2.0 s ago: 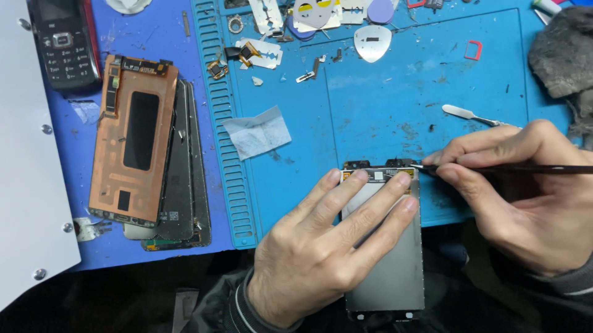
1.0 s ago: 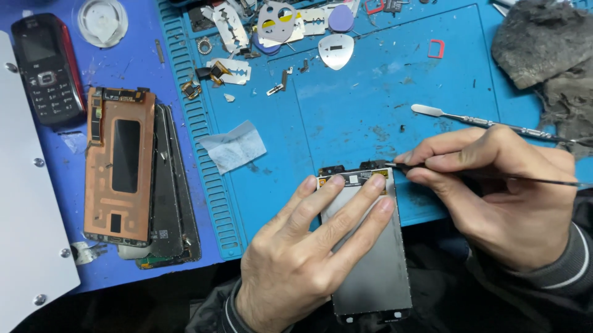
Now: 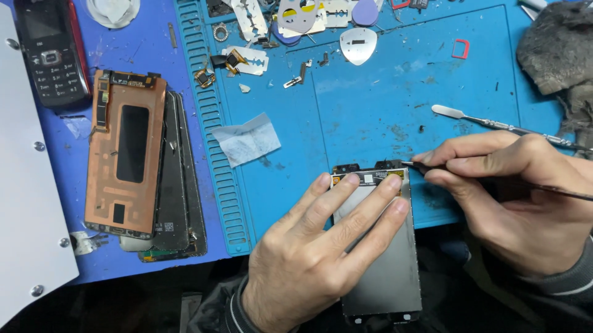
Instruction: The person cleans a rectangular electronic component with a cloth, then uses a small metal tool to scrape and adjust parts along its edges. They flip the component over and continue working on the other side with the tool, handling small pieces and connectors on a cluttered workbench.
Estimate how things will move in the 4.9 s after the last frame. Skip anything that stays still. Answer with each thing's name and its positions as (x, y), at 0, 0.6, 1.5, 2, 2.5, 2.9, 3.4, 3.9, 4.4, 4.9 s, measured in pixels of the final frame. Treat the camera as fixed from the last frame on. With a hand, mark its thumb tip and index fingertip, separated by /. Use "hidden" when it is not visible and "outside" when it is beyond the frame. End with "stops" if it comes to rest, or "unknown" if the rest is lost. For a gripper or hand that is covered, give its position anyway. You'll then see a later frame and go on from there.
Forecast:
phone display panel: (377, 243) (377, 250) (363, 258) stops
black tweezers: (505, 179) (528, 154) (508, 158) (488, 154) (493, 156) (496, 156) (498, 155) (491, 149) (502, 148) (497, 155)
left hand: (386, 221)/(404, 206) (377, 226)/(406, 210) (365, 237)/(390, 221) (363, 233)/(389, 221) stops
right hand: (425, 167)/(461, 172) (457, 152)/(490, 156) (437, 178)/(464, 168) (417, 160)/(454, 157) (437, 175)/(463, 161) (441, 176)/(468, 159) (428, 173)/(457, 166) (424, 158)/(452, 162) (439, 166)/(464, 156) (427, 175)/(453, 169)

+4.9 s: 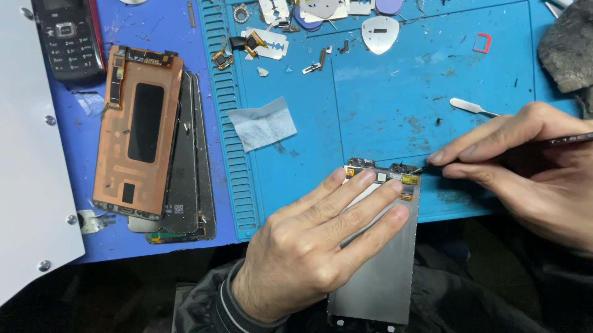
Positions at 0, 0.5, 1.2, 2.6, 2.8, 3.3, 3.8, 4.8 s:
right hand: (442, 168)/(470, 162) (440, 166)/(470, 162) (451, 162)/(476, 152) (447, 163)/(472, 156) (440, 165)/(472, 160) (438, 167)/(473, 161) (454, 161)/(484, 149) (455, 137)/(483, 143)

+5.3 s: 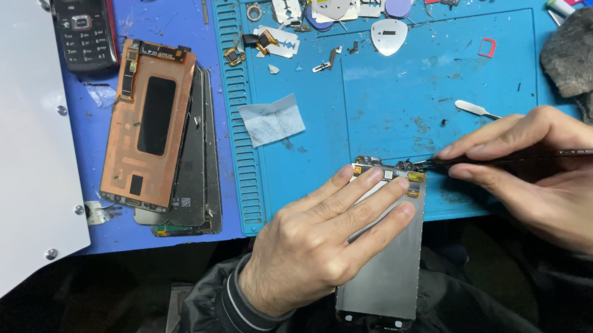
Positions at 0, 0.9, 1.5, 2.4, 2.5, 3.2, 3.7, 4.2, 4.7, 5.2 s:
phone display panel: (383, 242) (388, 248) (401, 258) (405, 254) (406, 252) (399, 235) (398, 228) (396, 224) (398, 227) (404, 229)
black tweezers: (517, 157) (543, 135) (550, 192) (568, 194) (576, 175) outside (533, 106) (548, 120) (513, 125) (544, 111)
left hand: (388, 217)/(410, 208) (393, 225)/(417, 212) (398, 231)/(424, 200) (421, 279)/(424, 200) (425, 278)/(425, 200) (394, 210)/(423, 183) (393, 207)/(423, 178) (393, 201)/(421, 173) (392, 206)/(421, 176) (397, 210)/(428, 177)
right hand: (451, 168)/(479, 161) (485, 131)/(520, 127) (490, 170)/(512, 150) (520, 184)/(482, 148) (516, 179)/(512, 160) (589, 106)/(575, 119) (503, 111)/(497, 76) (488, 122)/(502, 86) (455, 124)/(455, 108) (502, 108)/(493, 91)

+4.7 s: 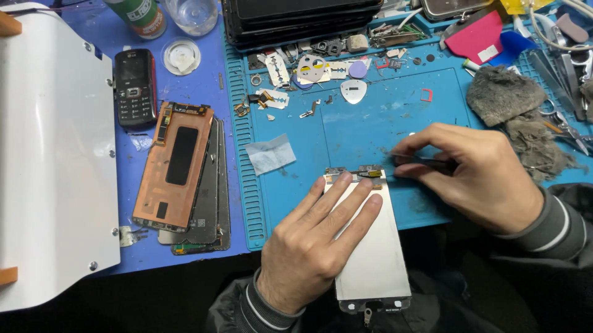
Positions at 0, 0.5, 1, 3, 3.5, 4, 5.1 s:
phone display panel: (366, 238) (369, 238) (374, 246) (381, 251) (377, 248) (369, 249) (346, 227)
black tweezers: (440, 164) (455, 152) (411, 176) hidden hidden hidden (419, 165)
left hand: (358, 221)/(377, 199) (360, 222)/(381, 199) (386, 262)/(388, 209) (377, 237)/(393, 209) (372, 237)/(387, 207) (370, 238)/(388, 216) (352, 222)/(365, 205)
right hand: (403, 167)/(399, 156) (431, 153)/(419, 143) (433, 167)/(420, 160) unknown

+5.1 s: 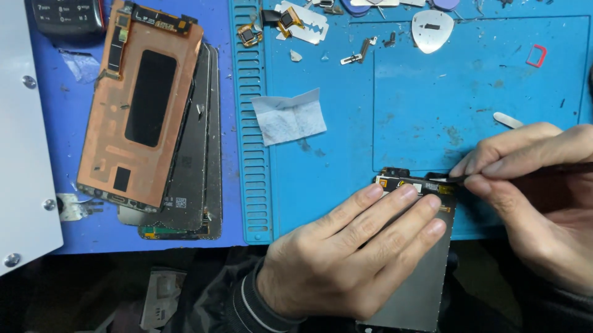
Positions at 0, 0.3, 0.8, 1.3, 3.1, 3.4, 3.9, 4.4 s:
phone display panel: (408, 253) (407, 258) (408, 266) (409, 268) (382, 246) (425, 227) (466, 275) (448, 233)
black tweezers: (528, 171) (505, 189) (504, 215) (507, 232) hidden hidden hidden hidden
left hand: (422, 253)/(441, 224) (419, 254)/(439, 227) (419, 253)/(442, 232) (420, 249)/(440, 232) (383, 279)/(388, 261) (400, 265)/(409, 244) outside/(564, 237) (507, 238)/(524, 209)
right hand: (472, 171)/(487, 175) (446, 182)/(474, 180) (437, 180)/(466, 184) (427, 180)/(445, 184) outside outside outside outside

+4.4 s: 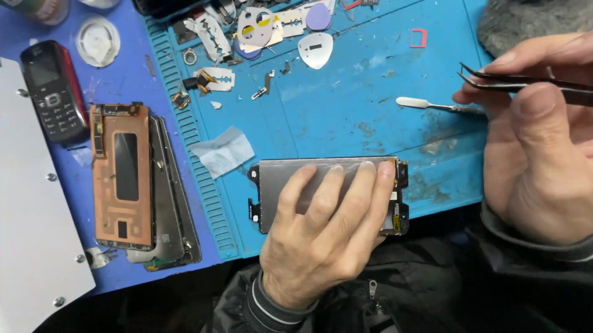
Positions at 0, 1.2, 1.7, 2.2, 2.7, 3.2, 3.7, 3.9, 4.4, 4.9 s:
phone display panel: (329, 197) (336, 205) (334, 219) (339, 233) (339, 241) (343, 222) (326, 234) stops
black tweezers: (542, 86) (588, 124) outside outside outside stops
dirty grey cloth: (528, 23) (528, 23) (528, 23) (528, 23) (527, 60) (516, 54) outside outside (450, 263) (376, 255)
left hand: (386, 192)/(390, 167) (431, 254)/(400, 176) (432, 260)/(392, 186) (441, 263)/(392, 193) (447, 265)/(380, 192) (435, 244)/(381, 175) (429, 280)/(416, 238) outside/(478, 258) (414, 313)/(498, 305) outside/(328, 332)
right hand: (537, 89)/(531, 60) (569, 117)/(501, 109) unknown

